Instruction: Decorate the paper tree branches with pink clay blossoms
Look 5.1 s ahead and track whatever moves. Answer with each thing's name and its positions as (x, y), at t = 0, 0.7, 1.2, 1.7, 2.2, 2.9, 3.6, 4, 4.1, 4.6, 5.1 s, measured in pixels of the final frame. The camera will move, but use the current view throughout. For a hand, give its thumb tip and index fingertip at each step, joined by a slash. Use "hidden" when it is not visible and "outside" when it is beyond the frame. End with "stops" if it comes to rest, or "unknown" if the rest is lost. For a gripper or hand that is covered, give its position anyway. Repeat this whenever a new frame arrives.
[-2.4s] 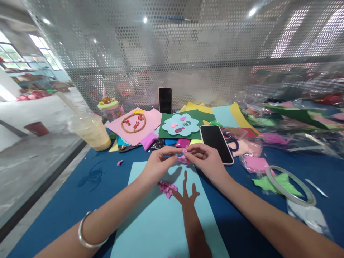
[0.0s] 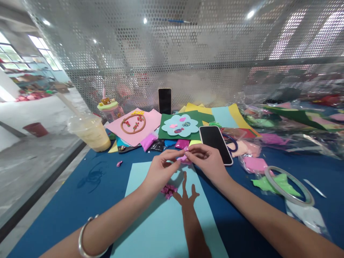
left hand: (183, 161)/(189, 153) (181, 163)/(180, 162) (180, 161)/(181, 164) (177, 151)/(181, 153) (180, 158)/(185, 150) (179, 158)/(183, 151) (179, 160)/(185, 153) (180, 158)/(187, 153) (181, 158)/(186, 153) (183, 156)/(182, 157) (181, 157)/(182, 157)

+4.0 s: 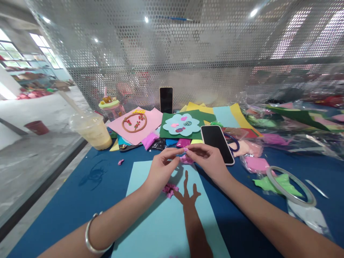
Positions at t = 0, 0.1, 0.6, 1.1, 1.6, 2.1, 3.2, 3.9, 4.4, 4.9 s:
small pink clay piece: (185, 150) (185, 151) (183, 153) (184, 154) (184, 154) (186, 156) (184, 156) (184, 156) (184, 157) (185, 153)
left hand: (182, 157)/(189, 152) (183, 157)/(187, 152) (185, 155)/(184, 155) (183, 156)/(184, 156) (180, 156)/(183, 155) (182, 160)/(185, 157) stops
right hand: (187, 153)/(186, 151) (186, 154)/(185, 152) (184, 157)/(184, 156) (184, 158)/(183, 156) (183, 161)/(182, 156) (182, 161)/(181, 158) (182, 160)/(181, 159) (184, 159)/(182, 157) (184, 160)/(185, 158) (186, 156)/(186, 152)

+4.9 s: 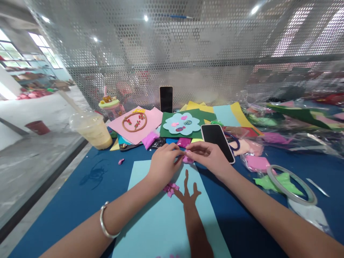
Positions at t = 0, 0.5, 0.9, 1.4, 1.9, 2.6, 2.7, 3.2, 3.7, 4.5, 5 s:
small pink clay piece: (185, 152) (180, 179) (175, 194) (173, 194) (172, 194) (174, 191) (174, 191) (174, 190) (177, 190) (175, 196) (176, 195)
left hand: (181, 156)/(183, 157) (177, 157)/(183, 152) (158, 174)/(165, 167) (157, 186)/(166, 183) (158, 199)/(170, 199) (166, 200)/(175, 197) (166, 201)/(175, 198) (168, 202)/(175, 200) (171, 196)/(175, 196) (172, 210)/(176, 212) (173, 202)/(177, 206)
right hand: (186, 155)/(186, 151) (181, 180)/(182, 181) (179, 193)/(178, 196) (174, 196)/(175, 199) (178, 196)/(176, 200) (182, 193)/(179, 197) (182, 192)/(179, 197) (181, 193)/(179, 199) (184, 187)/(179, 192) (180, 195)/(177, 196) (182, 193)/(176, 195)

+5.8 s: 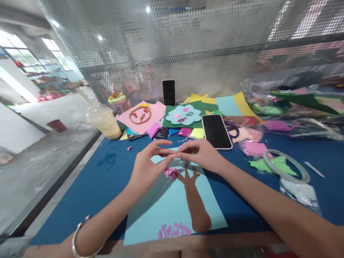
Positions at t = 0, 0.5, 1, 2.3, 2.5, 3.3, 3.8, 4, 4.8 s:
small pink clay piece: (176, 154) (176, 155) (173, 161) (186, 152) (177, 148) (176, 153) (172, 143) (174, 141) (173, 139)
left hand: (176, 155)/(172, 145) (175, 156)/(175, 155) (173, 156)/(172, 163) (176, 159)/(189, 145) (174, 147)/(173, 134) (174, 151)/(170, 142) (162, 141)/(160, 134) (163, 147)/(161, 134) (164, 153)/(168, 136)
right hand: (176, 156)/(175, 157) (178, 156)/(177, 158) (176, 163)/(177, 166) (183, 155)/(178, 154) (178, 149)/(176, 150) (178, 155)/(176, 158) (179, 144)/(181, 148) (182, 136)/(183, 143) (183, 137)/(183, 143)

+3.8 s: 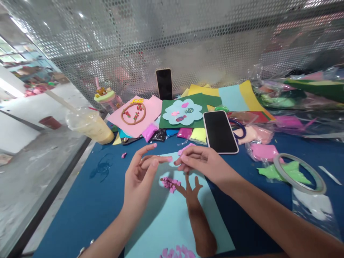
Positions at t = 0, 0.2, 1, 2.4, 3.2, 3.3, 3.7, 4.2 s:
small pink clay piece: (171, 159) (173, 158) (171, 154) (177, 153) (179, 154) (179, 154) (179, 154) (183, 156)
left hand: (159, 159)/(155, 148) (160, 165)/(157, 149) (161, 169)/(165, 152) (169, 180)/(176, 156) (172, 184)/(179, 158) (172, 185)/(179, 158) (172, 184)/(179, 158) (180, 189)/(184, 155)
right hand: (179, 159)/(181, 162) (183, 152)/(184, 158) (183, 153)/(184, 159) (184, 155)/(182, 157) (181, 160)/(182, 158) (181, 159)/(183, 157) (183, 158)/(183, 158) (185, 157)/(182, 155)

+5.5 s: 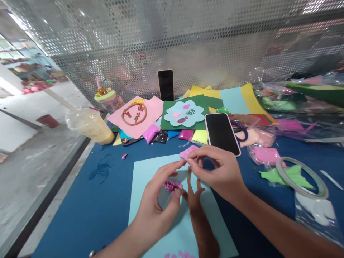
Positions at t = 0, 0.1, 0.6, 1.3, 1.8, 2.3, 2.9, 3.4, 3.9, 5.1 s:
small pink clay piece: (187, 161) (186, 160) (183, 163) (177, 171) (175, 170) (172, 169) (174, 170) (168, 164) (172, 168) (172, 168)
left hand: (178, 188)/(186, 163) (177, 186)/(185, 163) (179, 182)/(185, 165) (177, 174)/(176, 172) (175, 172)/(175, 172) (170, 171)/(171, 173) (175, 170)/(175, 174) (169, 165)/(169, 169) (174, 169)/(172, 172) (174, 169)/(173, 172)
right hand: (191, 161)/(187, 161) (190, 162)/(187, 162) (187, 165)/(184, 164) (182, 172)/(179, 174) (181, 172)/(177, 174) (188, 175)/(172, 172) (179, 172)/(175, 166) (212, 161)/(207, 162) (241, 184)/(222, 171) (226, 170)/(218, 167)

